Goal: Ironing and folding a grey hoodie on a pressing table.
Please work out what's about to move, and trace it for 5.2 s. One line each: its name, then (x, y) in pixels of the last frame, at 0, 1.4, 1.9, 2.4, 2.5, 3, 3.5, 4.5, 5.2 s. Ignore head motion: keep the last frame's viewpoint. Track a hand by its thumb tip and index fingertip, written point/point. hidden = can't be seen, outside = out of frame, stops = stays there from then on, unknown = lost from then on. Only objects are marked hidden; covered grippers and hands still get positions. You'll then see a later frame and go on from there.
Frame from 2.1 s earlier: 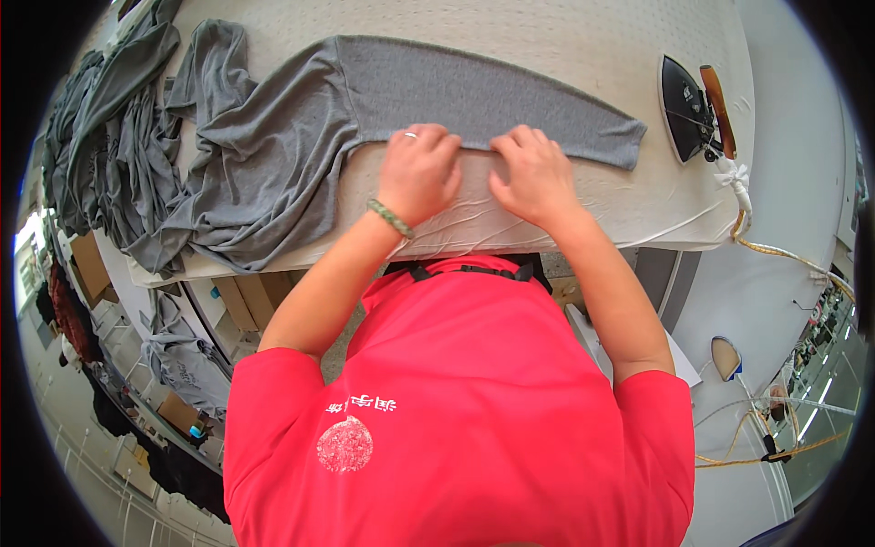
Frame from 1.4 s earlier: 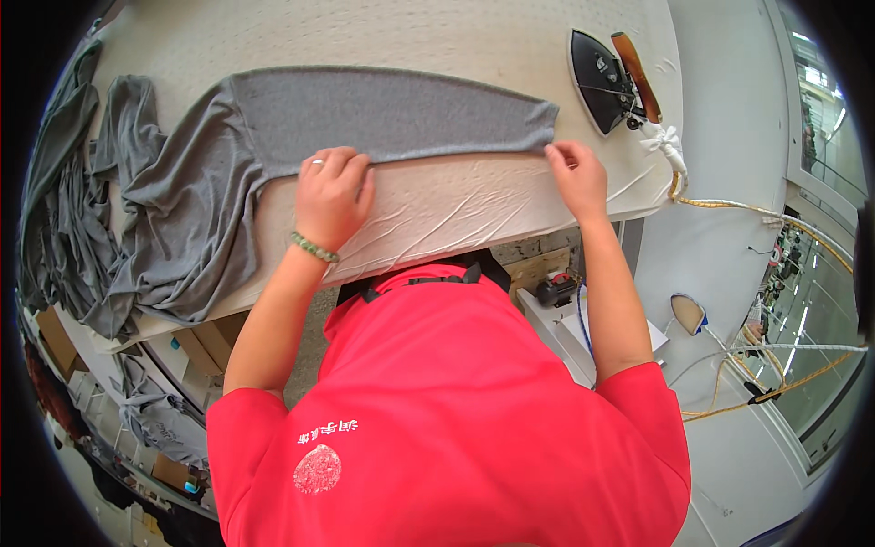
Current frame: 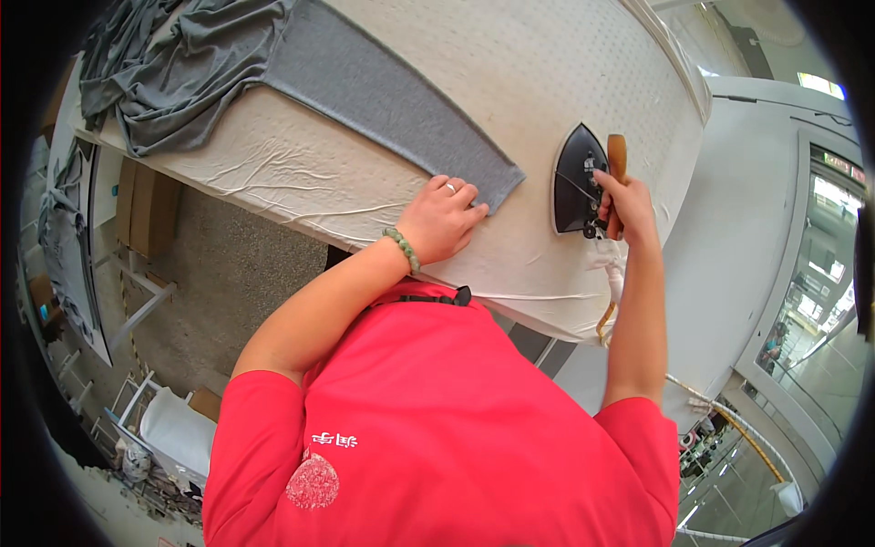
grey MERCI hoodie: (219, 62) (203, 62) (204, 58) (232, 80) (235, 78) (180, 38) (295, 110) (291, 112) (224, 114)
black steam iron with wooden handle: (585, 181) (384, 144) (287, 91) (419, 61) (506, 93) (586, 145) stops
left hand: (469, 226)/(484, 211) (297, 115)/(303, 103) (228, 99)/(232, 84) (172, 52)/(169, 45) (170, 57)/(167, 51) unknown
right hand: (594, 182)/(601, 186) (392, 158)/(421, 144) (297, 111)/(326, 96) (452, 53)/(474, 61) (528, 86)/(546, 103) (421, 79)/(436, 67) (580, 282)/(586, 279) (464, 138)/(469, 145) (409, 110)/(413, 112)

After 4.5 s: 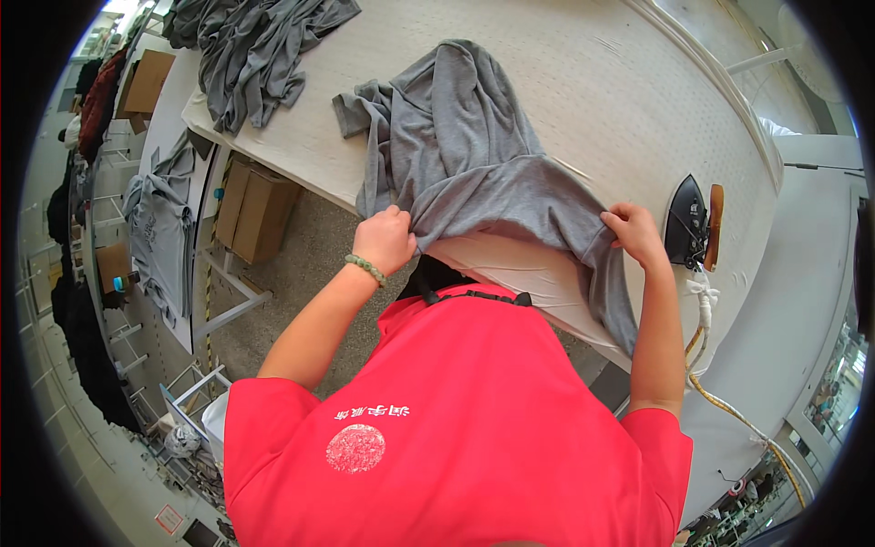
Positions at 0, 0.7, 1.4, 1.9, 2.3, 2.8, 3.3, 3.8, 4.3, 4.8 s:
grey MERCI hoodie: (465, 171) (419, 165) (420, 160) outside (684, 201) (578, 163) (769, 209) (534, 61) (527, 91) (522, 104)
left hand: (412, 235)/(403, 229) (271, 208)/(272, 196) (315, 233)/(317, 223) outside unknown
right hand: (605, 215)/(606, 220) (574, 192)/(574, 192) (489, 125)/(490, 123) (814, 142)/(810, 122) unknown

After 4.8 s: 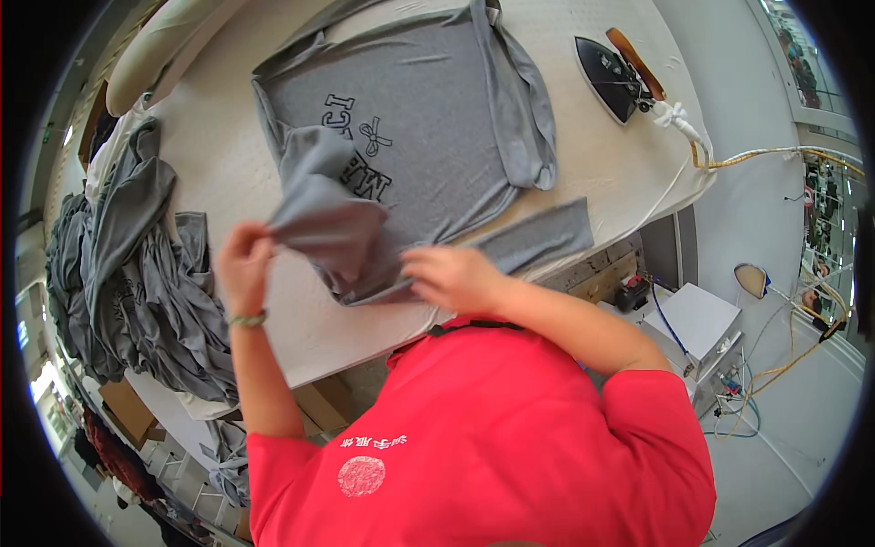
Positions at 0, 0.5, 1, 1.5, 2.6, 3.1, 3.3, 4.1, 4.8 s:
grey MERCI hoodie: (410, 137) (415, 145) (422, 131) (437, 125) (483, 104) (468, 115) (451, 109) (452, 113) (474, 97)
left hand: (262, 247)/(264, 240) (438, 282)/(443, 281) (369, 367)/(347, 363) (444, 9)/(436, 17) outside outside/(489, 9) outside (493, 13)/(483, 9) outside
right hand: (424, 281)/(415, 269) (526, 179)/(527, 155) (558, 178)/(553, 175) (547, 190)/(556, 177) (571, 207)/(582, 205) (569, 193)/(577, 186) (543, 129)/(549, 115) (505, 21)/(500, 30) (581, 194)/(595, 200)

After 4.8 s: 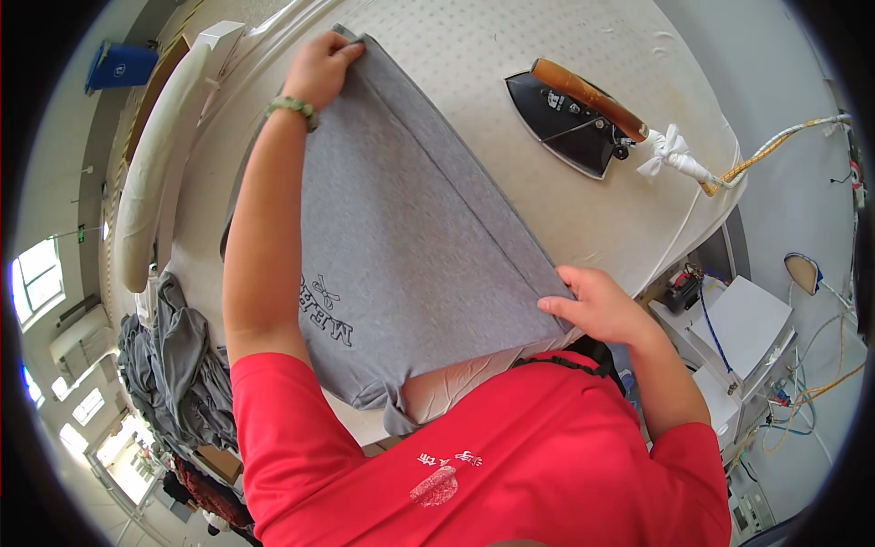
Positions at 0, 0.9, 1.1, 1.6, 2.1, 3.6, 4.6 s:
grey MERCI hoodie: (390, 239) (372, 230) (372, 229) (375, 235) stops
left hand: (361, 49)/(351, 52) (475, 171)/(436, 133) (485, 159)/(436, 123) (523, 208)/(483, 165) (514, 262)/(500, 220) (524, 268)/(513, 228) (464, 129)/(427, 98)
right hand: (539, 304)/(564, 299) (435, 93)/(434, 113) (479, 131)/(478, 160) (553, 264)/(562, 258) (525, 216)/(528, 200) (455, 145)/(457, 126) (534, 269)/(542, 264)

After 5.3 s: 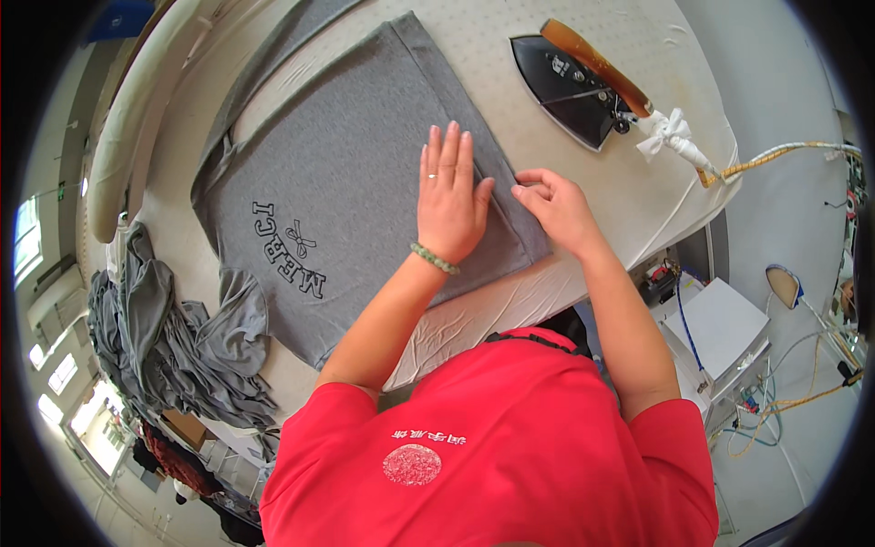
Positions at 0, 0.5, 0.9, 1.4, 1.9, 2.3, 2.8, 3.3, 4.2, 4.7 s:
grey MERCI hoodie: (355, 191) (351, 202) (356, 207) (353, 213) (353, 213) (317, 228) (308, 298) (301, 294) (312, 255) (328, 242)
left hand: (490, 184)/(469, 135) (552, 239)/(524, 188) (549, 258)/(545, 216) (545, 254)/(540, 221) (351, 359)/(347, 369) (328, 343)/(328, 350) (325, 347)/(327, 346) (323, 354)/(320, 354) (320, 346)/(279, 320) (328, 347)/(324, 351)
right hand: (520, 192)/(520, 186) (424, 60)/(429, 71) (395, 16)/outside (406, 158)/(394, 97) (490, 198)/(481, 140) (316, 331)/(301, 341) (230, 301)/(226, 298) (269, 298)/(268, 297) (413, 293)/(381, 276) (363, 323)/(361, 319)

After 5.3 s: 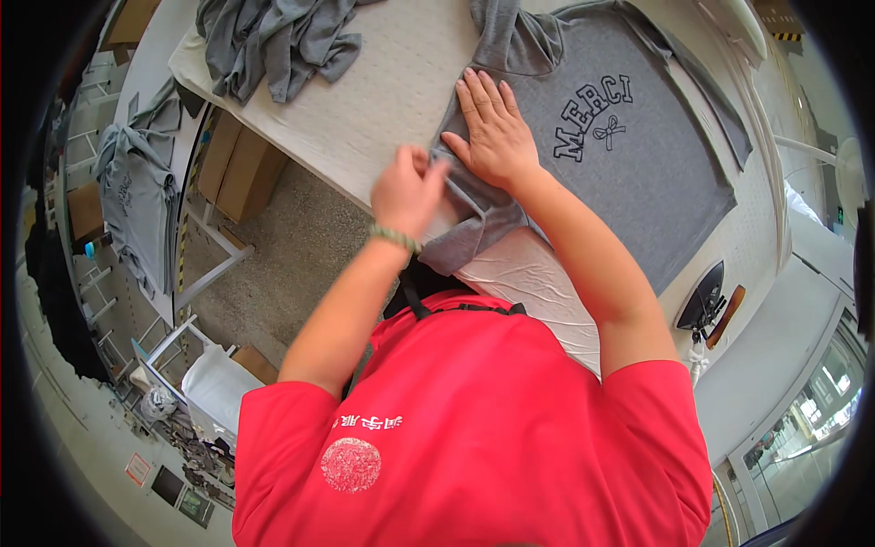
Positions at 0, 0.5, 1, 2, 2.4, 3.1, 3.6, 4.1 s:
grey MERCI hoodie: (615, 157) (615, 153) (614, 148) (602, 153) stops
left hand: (449, 175)/(430, 176) (412, 175)/(403, 177) (448, 125)/(444, 110) (539, 20)/(529, 18) (540, 12)/(571, 5) (561, 2)/(591, 2) (547, 3)/outside (538, 4)/outside
right hand: (452, 129)/(464, 85) (447, 133)/(466, 83) (469, 121)/(471, 84) (596, 0)/outside outside (713, 48)/(728, 37) (594, 30)/(605, 9) (621, 55)/(641, 41)

